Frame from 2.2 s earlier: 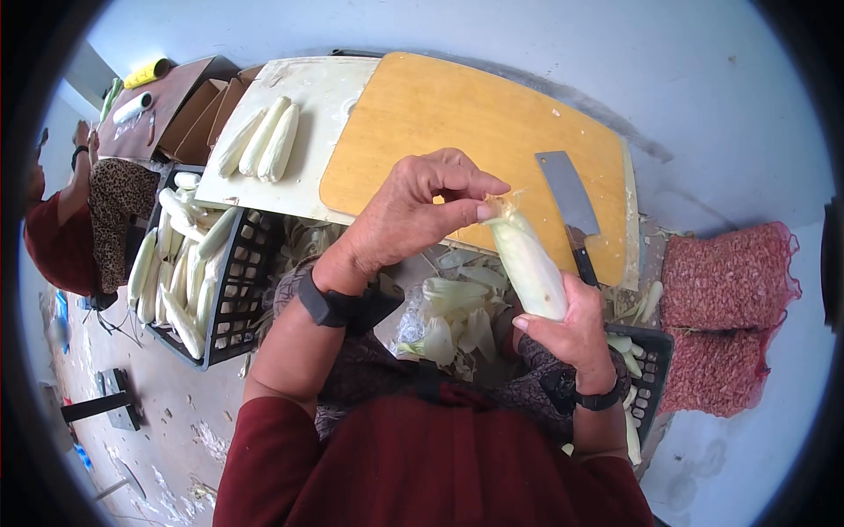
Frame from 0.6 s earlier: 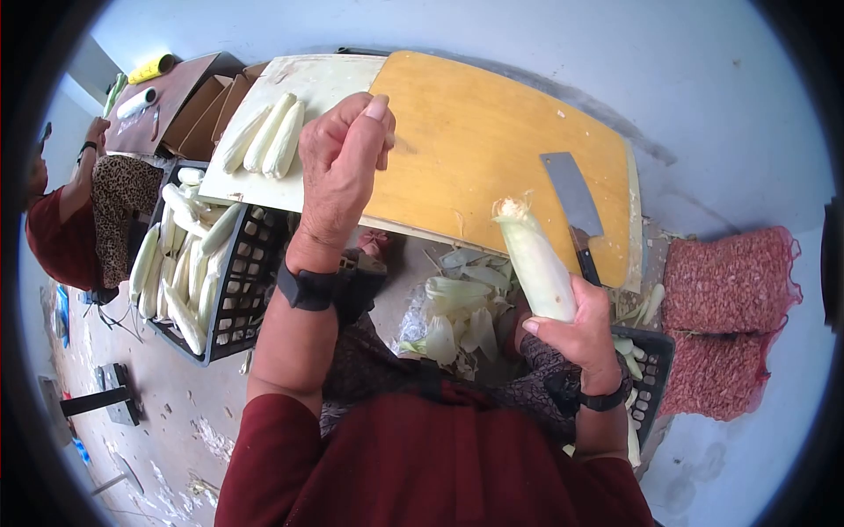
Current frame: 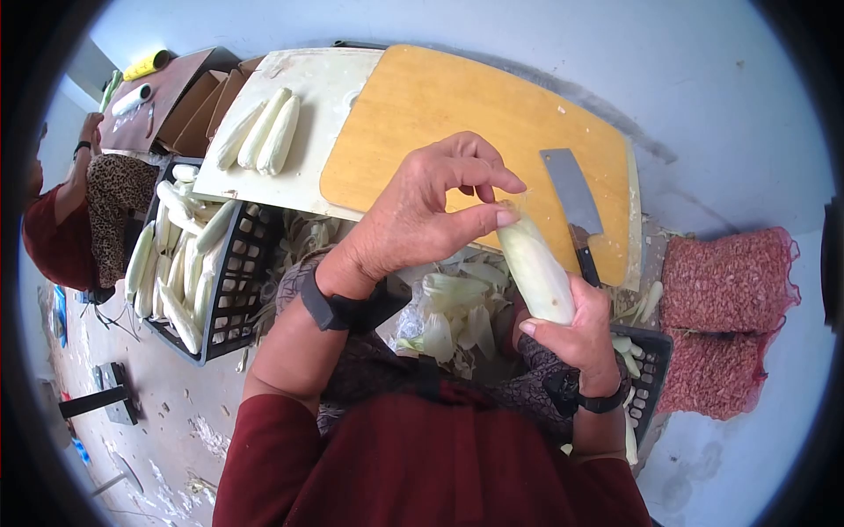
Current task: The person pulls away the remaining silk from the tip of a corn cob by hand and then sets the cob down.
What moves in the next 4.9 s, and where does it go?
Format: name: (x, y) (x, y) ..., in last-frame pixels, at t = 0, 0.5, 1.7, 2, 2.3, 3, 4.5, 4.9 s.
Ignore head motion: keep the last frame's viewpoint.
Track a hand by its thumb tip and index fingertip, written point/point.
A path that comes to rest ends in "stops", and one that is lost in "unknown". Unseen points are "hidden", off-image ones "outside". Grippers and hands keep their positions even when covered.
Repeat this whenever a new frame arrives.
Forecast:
left hand: (504, 220)/(523, 194) (488, 198)/(505, 177) (525, 224)/(517, 179) (525, 231)/(519, 205) (529, 232)/(525, 200) (527, 234)/(522, 204) (524, 232)/(524, 219) (515, 220)/(510, 214)
right hand: (526, 326)/(540, 283) (527, 329)/(541, 284) (512, 316)/(523, 279) (512, 316)/(525, 279) (513, 317)/(526, 281) (511, 317)/(525, 282) (511, 316)/(530, 277) (510, 315)/(531, 277)

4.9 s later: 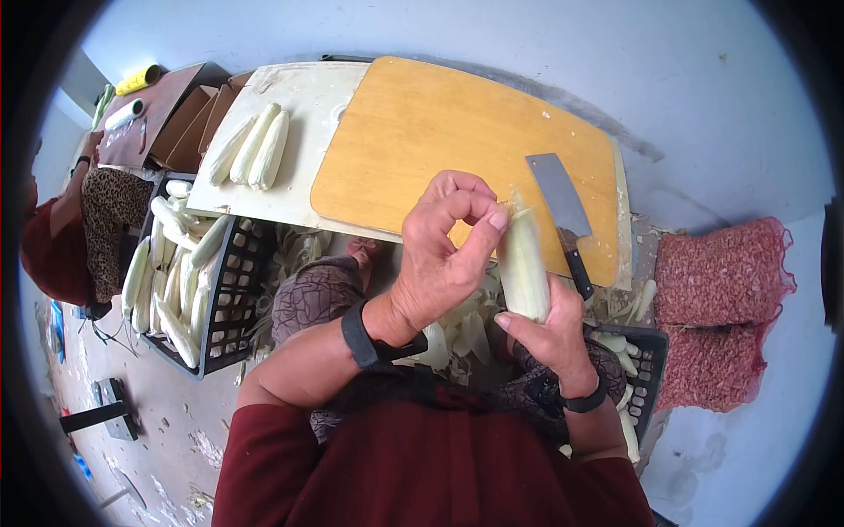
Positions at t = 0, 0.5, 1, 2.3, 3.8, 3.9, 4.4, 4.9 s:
left hand: (500, 225)/(495, 220) (503, 230)/(503, 201) (508, 233)/(513, 207) (499, 210)/(491, 211) (510, 236)/(522, 218) (510, 234)/(521, 221) (509, 224)/(505, 221) (496, 201)/(494, 204)

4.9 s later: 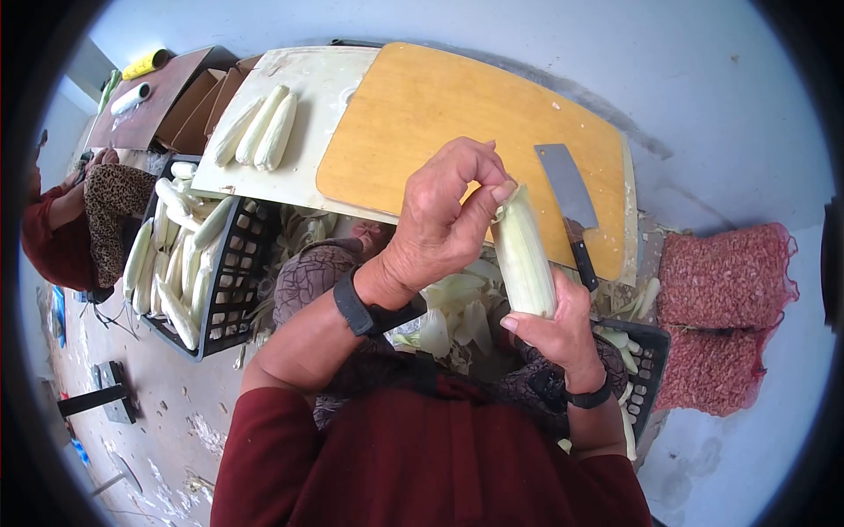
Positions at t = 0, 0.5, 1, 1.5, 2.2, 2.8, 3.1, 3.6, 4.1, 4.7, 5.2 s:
pale corn cob in husk: (524, 256) (523, 255) (522, 254) (523, 255) (521, 255) (517, 259) (510, 267) (543, 254) (546, 255) (536, 255) (529, 257)
left hand: (505, 184)/(503, 187) (500, 180)/(496, 181) (494, 174)/(489, 182) (490, 174)/(485, 179) (484, 163)/(476, 168) (468, 141)/(460, 149) (399, 92)/(408, 104) (402, 124)/(397, 141) (485, 254)/(474, 245) (502, 201)/(502, 189) (504, 186)/(494, 189)

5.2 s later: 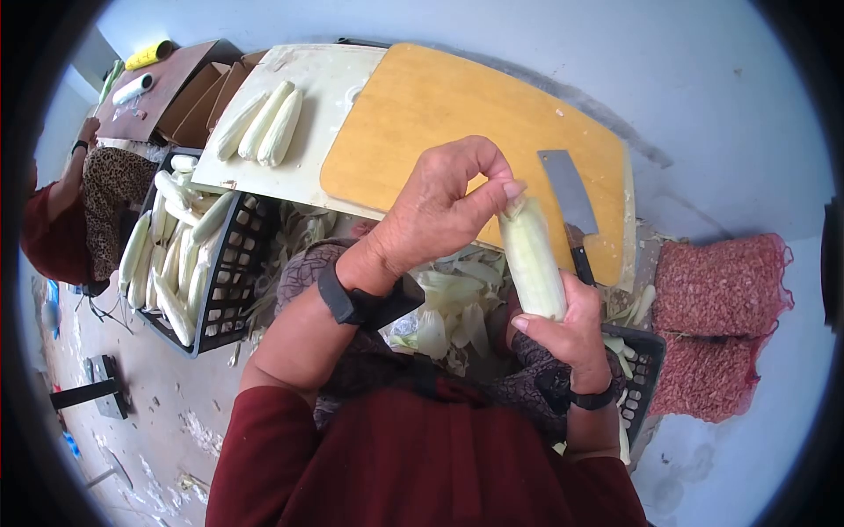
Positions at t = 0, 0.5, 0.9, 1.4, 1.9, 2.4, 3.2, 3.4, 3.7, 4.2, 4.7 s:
pale corn cob in husk: (533, 261) (562, 264) (581, 259) (537, 254) (554, 260) (560, 265) (535, 255) (540, 262) (554, 268) (539, 260) (541, 266)
left hand: (513, 190)/(502, 192) (485, 129)/(479, 166) (588, 261)/(593, 231) (552, 302)/(569, 246) (551, 305)/(571, 262) (556, 298)/(573, 259) (531, 294)/(531, 256) (531, 296)/(537, 260) (548, 310)/(558, 272) (535, 303)/(553, 255) (530, 298)/(538, 261)
right hand: (519, 321)/(531, 281) (539, 322)/(546, 283) (552, 309)/(555, 272) (512, 306)/(519, 263) (530, 299)/(546, 265) (607, 281)/(618, 256) (567, 259)/(570, 240) (578, 262)/(581, 247) (638, 270)/(641, 268) (593, 262)/(593, 253) (588, 273)/(592, 260)

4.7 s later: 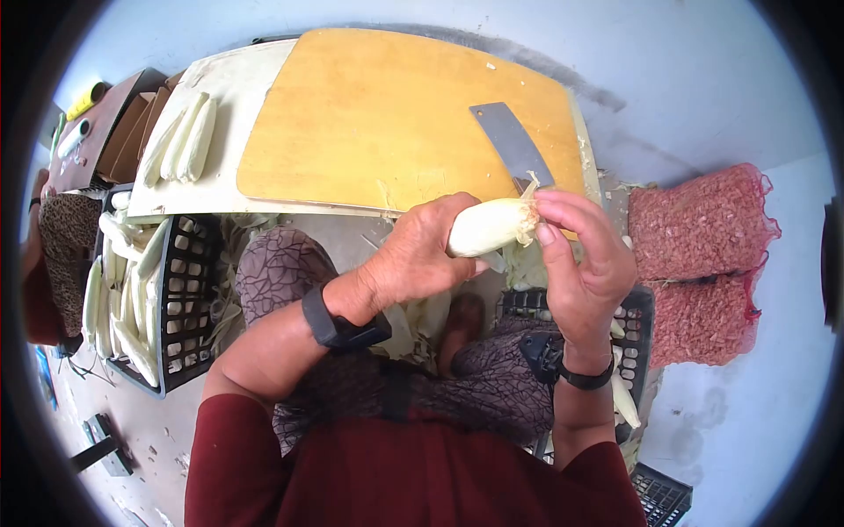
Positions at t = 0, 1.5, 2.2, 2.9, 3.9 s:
pale corn cob in husk: (488, 228) (487, 234) (485, 235) (485, 248) (479, 254)
left hand: (482, 269)/(484, 223) (477, 271)/(470, 233) (476, 271)/(472, 232) (475, 289)/(484, 246) (478, 306)/(490, 269)
right hand: (544, 223)/(544, 205) (554, 237)/(554, 234) (546, 231)/(550, 219) (546, 243)/(543, 218) (528, 243)/(533, 221)

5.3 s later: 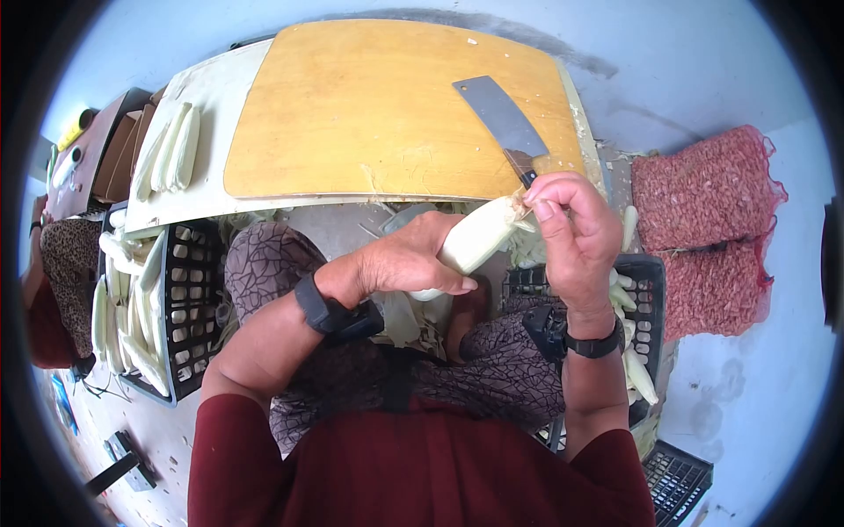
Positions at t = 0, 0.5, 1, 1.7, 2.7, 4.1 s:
pale corn cob in husk: (473, 240) (471, 224) (471, 222) (474, 233) (477, 241) (482, 220)
left hand: (469, 290)/(479, 253) (468, 274)/(479, 229) (467, 270)/(472, 225) (468, 280)/(483, 230) (469, 296)/(484, 257) (476, 270)/(469, 224)
right hand: (539, 199)/(539, 200) (636, 194)/(623, 196) (543, 207)/(548, 177) (534, 212)/(534, 194) (532, 215)/(541, 214) (487, 239)/(513, 185)

